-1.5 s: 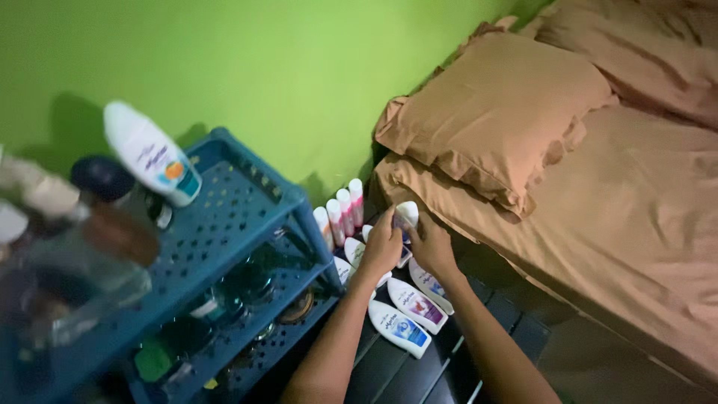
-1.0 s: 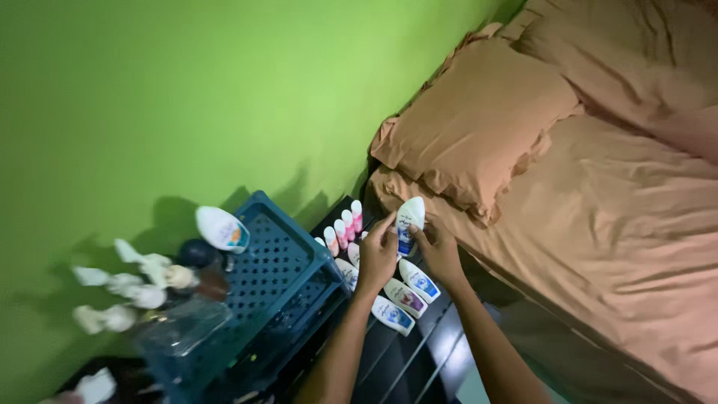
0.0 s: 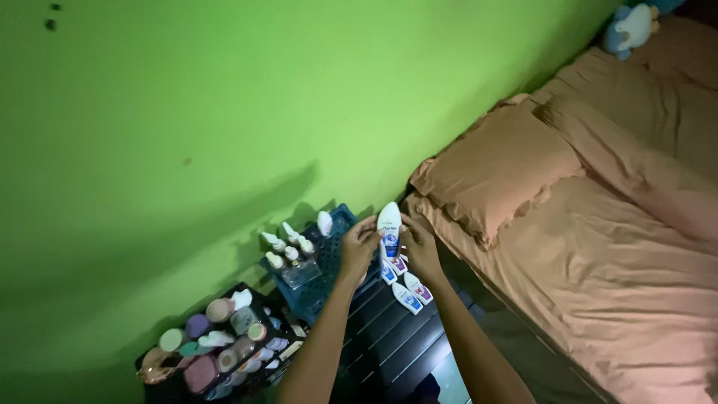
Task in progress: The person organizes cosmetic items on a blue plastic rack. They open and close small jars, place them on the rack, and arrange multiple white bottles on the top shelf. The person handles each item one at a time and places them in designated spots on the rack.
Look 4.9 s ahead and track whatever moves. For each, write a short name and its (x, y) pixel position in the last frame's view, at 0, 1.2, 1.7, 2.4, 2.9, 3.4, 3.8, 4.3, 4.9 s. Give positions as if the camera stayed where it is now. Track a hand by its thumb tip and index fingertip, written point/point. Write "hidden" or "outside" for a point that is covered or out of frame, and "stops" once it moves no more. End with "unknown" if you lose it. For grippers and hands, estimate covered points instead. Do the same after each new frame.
white lotion bottle with blue label: (389, 230) (346, 214) (341, 212) (339, 214) (341, 216) (350, 209) stops
left hand: (381, 231)/(378, 218) (329, 207)/(330, 197) (328, 213)/(330, 209) (324, 218)/(325, 204) (323, 220)/(325, 209) (334, 213)/(328, 199) (374, 221)/(368, 206) (422, 226)/(417, 204) (418, 233)/(413, 209)
right hand: (402, 227)/(396, 217) (342, 225)/(350, 200) (335, 223)/(344, 197) (338, 228)/(345, 200) (338, 229)/(344, 202) (343, 226)/(357, 204) (400, 230)/(413, 214) (446, 228)/(461, 211) (445, 232)/(461, 215)

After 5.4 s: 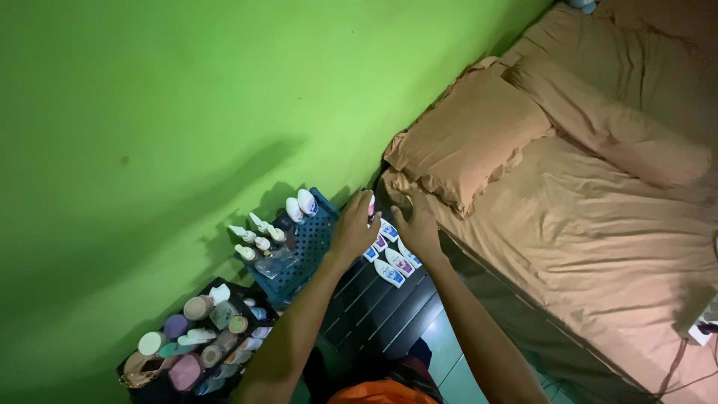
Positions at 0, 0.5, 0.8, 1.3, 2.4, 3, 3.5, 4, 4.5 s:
white lotion bottle with blue label: (389, 273) (389, 273) (389, 273) (389, 273) (391, 275) (382, 275) (338, 237) (285, 201) (284, 188)
left hand: (379, 213)/(369, 191) (392, 213)/(383, 190) (395, 229)/(386, 206) (393, 275)/(385, 253) (387, 282)/(381, 272) (379, 284)/(378, 275) (316, 291)/(309, 279) (275, 271)/(271, 260) (277, 243)/(276, 240)
right hand: (393, 208)/(403, 188) (403, 207)/(416, 189) (400, 218)/(407, 202) (396, 256)/(401, 242) (393, 292)/(395, 283) (379, 294)/(388, 274) (332, 276)/(344, 256) (286, 245)/(297, 224) (285, 242)/(296, 215)

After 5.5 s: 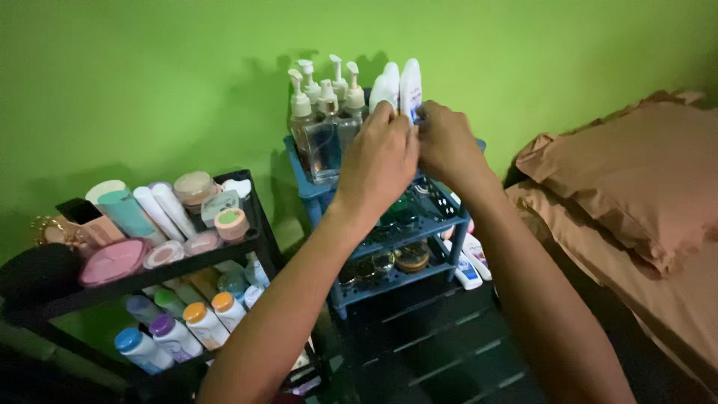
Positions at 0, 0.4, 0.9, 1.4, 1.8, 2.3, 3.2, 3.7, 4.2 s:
white lotion bottle with blue label: (380, 99) (378, 119) stops
white lotion bottle with purple label: (521, 295) (521, 295) (521, 295) (521, 295) (526, 292) (522, 289) (521, 289) (503, 273) (502, 271)
left hand: (414, 131)/(406, 133) (472, 206)/(464, 176) (494, 303)/(491, 276) (498, 315)/(496, 288) (503, 323)/(505, 290) (501, 320)/(505, 291) (497, 308)/(490, 279) (487, 291)/(485, 273) (486, 289)/(486, 274)
right hand: (411, 134)/(420, 117) (479, 206)/(508, 174) (513, 303)/(537, 285) (536, 315)/(546, 307) (525, 315)/(535, 305) (514, 310)/(532, 301) (512, 318)/(524, 306) (503, 296)/(497, 282) (506, 296)/(496, 289)

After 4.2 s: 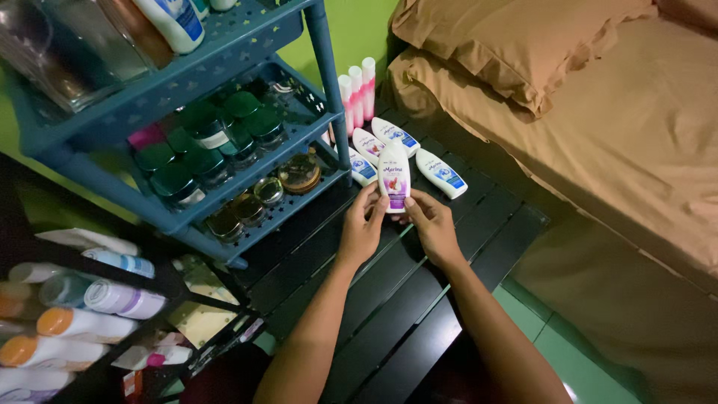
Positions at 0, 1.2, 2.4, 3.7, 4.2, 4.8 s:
white lotion bottle with purple label: (394, 176) (388, 178) (379, 186) outside outside outside
left hand: (386, 199)/(384, 182) (382, 197)/(380, 182) (394, 211)/(379, 193) (133, 129)/(139, 76) outside outside
right hand: (407, 199)/(398, 193) (401, 205)/(395, 186) (400, 207)/(388, 198) (245, 80)/outside (184, 26)/outside (194, 51)/(211, 3)

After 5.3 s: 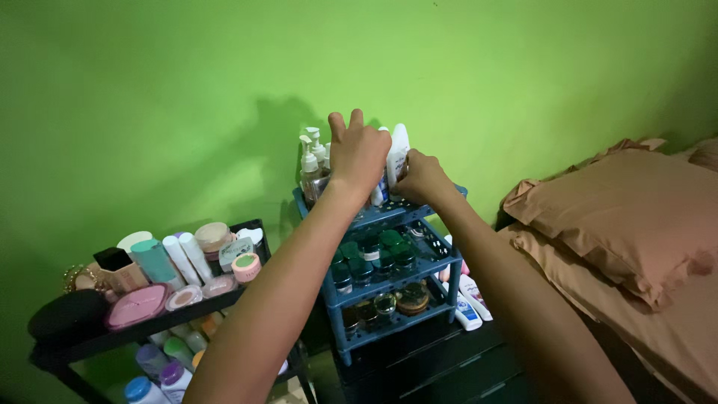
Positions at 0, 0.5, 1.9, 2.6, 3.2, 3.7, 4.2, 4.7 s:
white lotion bottle with blue label: (494, 289) (494, 289) (494, 289) (554, 305) (555, 309) (514, 301) (515, 302) (504, 300)
left hand: (370, 148)/(375, 151) (374, 150)/(378, 149) (485, 342)/(480, 322) (516, 347)/(509, 325) (516, 345)/(510, 325) (498, 319)/(500, 308) (491, 313)/(502, 313) (478, 305)/(493, 320)
right hand: (393, 190)/(405, 168) (395, 192)/(410, 177) (486, 340)/(496, 326) (542, 331)/(570, 327) (538, 337)/(563, 330) (509, 334)/(504, 321) (514, 337)/(508, 318) (513, 335)/(502, 320)

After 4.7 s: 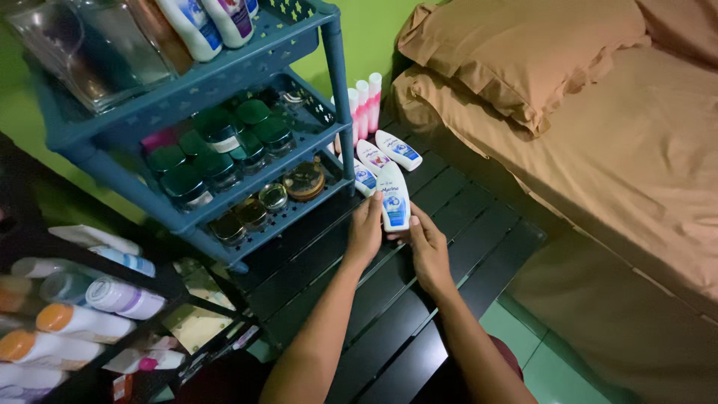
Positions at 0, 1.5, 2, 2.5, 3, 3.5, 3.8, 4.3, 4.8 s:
white lotion bottle with blue label: (393, 198) (421, 200) (417, 198) (399, 202) (385, 193) (313, 67) outside outside outside
left hand: (376, 193)/(394, 204) (406, 214)/(410, 200) (402, 209)/(404, 191) (403, 209)/(398, 196) (377, 192)/(380, 188) (281, 119)/(277, 79) (140, 28)/outside outside (182, 16)/outside
right hand: (414, 218)/(403, 203) (424, 219)/(408, 210) (424, 220)/(405, 205) (395, 232)/(414, 200) (377, 220)/(400, 191) (300, 121)/(328, 63) outside (216, 19)/outside (237, 36)/outside

